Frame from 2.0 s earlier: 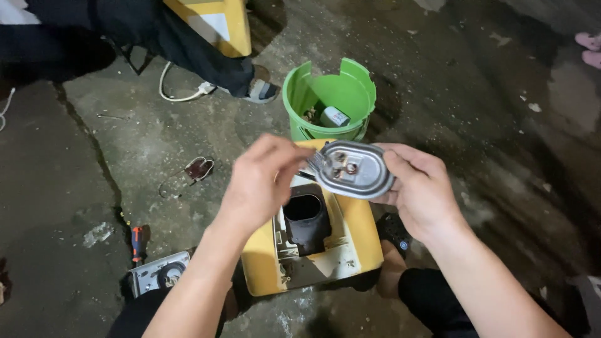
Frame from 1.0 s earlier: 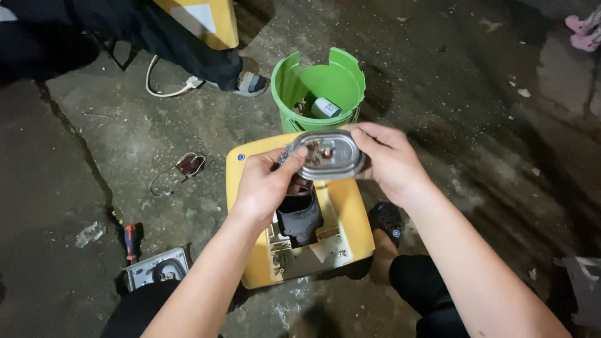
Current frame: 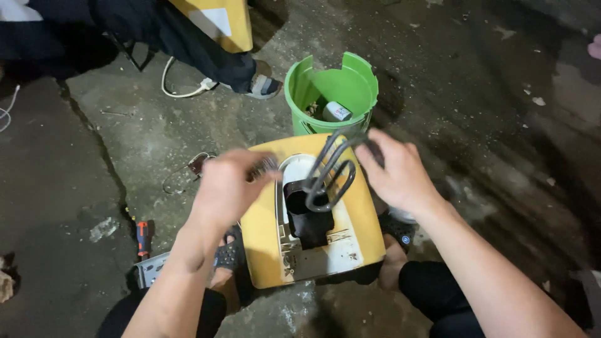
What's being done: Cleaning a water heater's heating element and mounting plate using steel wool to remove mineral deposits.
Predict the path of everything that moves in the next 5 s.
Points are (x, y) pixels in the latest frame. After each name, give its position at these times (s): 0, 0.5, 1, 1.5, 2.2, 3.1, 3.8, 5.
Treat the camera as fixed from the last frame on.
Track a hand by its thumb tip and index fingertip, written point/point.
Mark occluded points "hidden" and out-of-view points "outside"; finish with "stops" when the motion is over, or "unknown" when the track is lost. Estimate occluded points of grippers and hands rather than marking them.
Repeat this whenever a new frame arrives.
metal heating element with oval mounting plate: (336, 171) (346, 160) (344, 157) (355, 143) (355, 159) (389, 166) (374, 150) (363, 161)
steel wool pad: (264, 168) (321, 155) (313, 154) (300, 162) (310, 175) (342, 189) (318, 162) (298, 152)
left hand: (277, 181)/(273, 163) (319, 169)/(317, 142) (320, 160)/(311, 148) (312, 160)/(301, 162) (312, 154)/(308, 163) (325, 180)/(338, 192) (314, 167)/(320, 171) (308, 156)/(302, 146)
right hand: (355, 151)/(357, 152) (349, 161)/(353, 155) (348, 162)/(350, 154) (361, 149)/(368, 141) (352, 155)/(362, 152) (381, 129)/(376, 144) (380, 124)/(373, 146) (389, 140)/(387, 140)

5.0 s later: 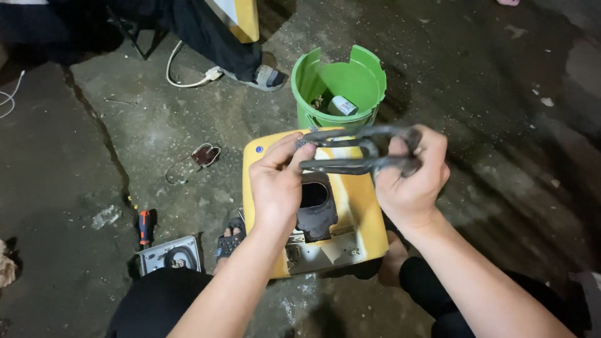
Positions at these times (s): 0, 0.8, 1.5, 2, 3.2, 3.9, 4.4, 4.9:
metal heating element with oval mounting plate: (371, 155) (384, 135) (328, 171) (368, 137) (393, 158) (397, 164) (390, 158) (373, 166)
steel wool pad: (305, 144) (328, 150) (302, 161) (305, 152) (303, 140) (319, 170) (314, 170) (307, 139)
left hand: (315, 148)/(309, 138) (331, 161)/(323, 144) (304, 149)/(300, 157) (320, 149)/(314, 148) (319, 148)/(303, 135) (309, 172)/(323, 170) (303, 167)/(328, 164) (309, 149)/(310, 132)
right hand: (400, 134)/(397, 134) (408, 114)/(407, 118) (343, 162)/(336, 153) (376, 137)/(384, 131) (375, 159)/(387, 145) (400, 162)/(393, 141) (402, 136)/(391, 138) (382, 144)/(383, 141)

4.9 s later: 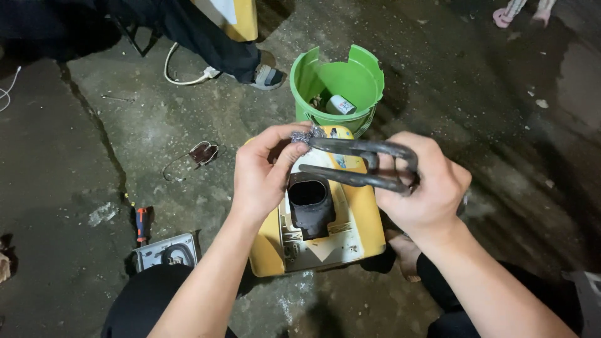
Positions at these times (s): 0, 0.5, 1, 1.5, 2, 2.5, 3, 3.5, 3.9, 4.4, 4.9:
metal heating element with oval mounting plate: (371, 164) (386, 175) (406, 177) (400, 173) (432, 151) (423, 157) (411, 152) (431, 159) (463, 149) (453, 172) (374, 166)
steel wool pad: (306, 137) (283, 121) (340, 203) (336, 195) (291, 128) (333, 149) (330, 146) (347, 167) (356, 160) (356, 164) (310, 157)
left hand: (308, 147)/(309, 130) (286, 137)/(284, 121) (319, 197)/(348, 199) (330, 207)/(342, 197) (291, 141)/(299, 131) (334, 165)/(332, 140) (322, 161)/(332, 145) (343, 179)/(338, 160) (348, 174)/(347, 157) (338, 178)/(347, 153) (303, 144)/(315, 139)
right hand: (380, 142)/(382, 139) (391, 163)/(398, 149) (394, 151)/(396, 135) (395, 154)/(387, 137) (432, 134)/(433, 123) (418, 142)/(421, 128) (407, 144)/(414, 133) (424, 143)/(424, 126) (486, 116)/(472, 129) (479, 138)/(468, 127) (367, 148)/(373, 143)

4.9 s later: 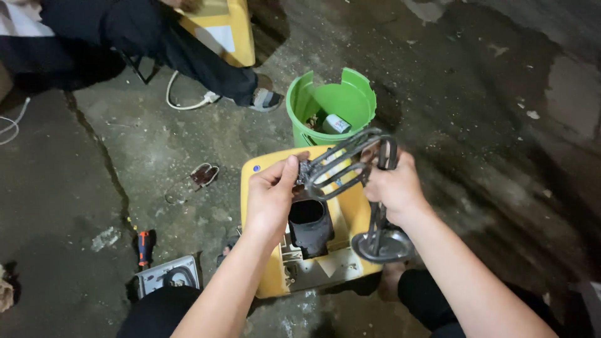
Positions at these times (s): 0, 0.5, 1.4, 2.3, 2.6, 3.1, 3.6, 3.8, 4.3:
metal heating element with oval mounting plate: (366, 178) (362, 182) (308, 159) (335, 166) (327, 154) (316, 171) (311, 180) (313, 182) (317, 183)
steel wool pad: (304, 173) (318, 183) (252, 130) (317, 134) (317, 144) (306, 127) (307, 124) (314, 141) (324, 147)
left hand: (296, 161)/(308, 155) (331, 191)/(329, 176) (272, 135)/(259, 110) (316, 148)/(306, 124) (320, 153)/(312, 144) (309, 138)/(306, 138) (297, 129)/(297, 120) (316, 147)/(312, 136) (318, 152)/(319, 148)
right hand: (358, 162)/(364, 157) (352, 167)/(377, 136) (306, 169)/(322, 141) (328, 180)/(335, 153) (311, 172)/(326, 151) (318, 182)/(324, 149) (329, 200)/(325, 168) (328, 202)/(328, 174) (330, 199)/(331, 171)

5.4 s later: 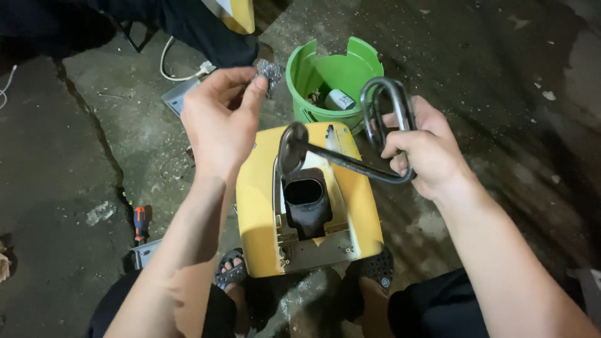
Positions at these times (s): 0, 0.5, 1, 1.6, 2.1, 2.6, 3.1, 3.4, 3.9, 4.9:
metal heating element with oval mounting plate: (368, 146) (367, 129) (362, 128) (296, 152) (335, 153) (339, 162) (340, 159) (352, 143) (337, 170) (335, 159)
steel wool pad: (268, 73) (347, 144) (329, 144) (276, 93) (309, 154) (309, 160) (326, 153) (327, 147) (319, 128) (289, 113)
left hand: (262, 85)/(257, 77) (340, 148)/(335, 148) (328, 144)/(321, 145) (290, 98)/(276, 90) (314, 173)/(318, 152) (311, 180)/(319, 154) (311, 161)/(319, 146) (318, 153)/(316, 140) (315, 140)/(308, 135) (293, 126)/(284, 111)
right hand: (384, 148)/(388, 119) (371, 138)/(399, 115) (357, 166)/(386, 133) (295, 227)/(312, 200) (356, 205)/(358, 93) (344, 203)/(339, 103) (343, 198)/(337, 108) (347, 182)/(348, 99) (345, 208)/(340, 117) (357, 142)/(358, 141)

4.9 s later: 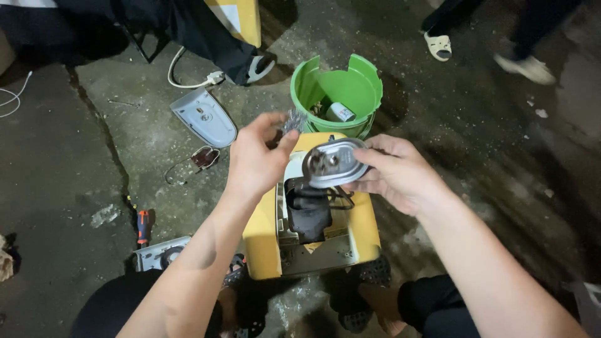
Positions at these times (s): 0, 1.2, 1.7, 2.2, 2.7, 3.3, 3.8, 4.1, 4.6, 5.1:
metal heating element with oval mounting plate: (334, 167) (339, 139) (347, 141) (351, 150) (354, 158) (356, 148) (360, 144) (368, 136) (357, 146) (365, 135)
steel wool pad: (293, 123) (318, 145) (330, 149) (349, 145) (355, 152) (362, 152) (374, 150) (335, 136) (329, 146) (344, 151)
left hand: (296, 135)/(288, 121) (321, 145)/(321, 147) (331, 152)/(333, 152) (347, 151)/(345, 134) (342, 159)/(343, 153) (340, 155)/(342, 152) (352, 158)/(357, 150) (337, 146)/(339, 135) (330, 151)/(332, 146) (336, 151)/(337, 148)
right hand: (356, 152)/(357, 151) (346, 146)/(352, 139) (354, 149)/(356, 144) (359, 153)/(359, 144) (363, 163)/(364, 158) (368, 155)/(367, 144) (377, 155)/(372, 141) (396, 144)/(387, 129) (376, 154)/(371, 142) (383, 148)/(377, 135)

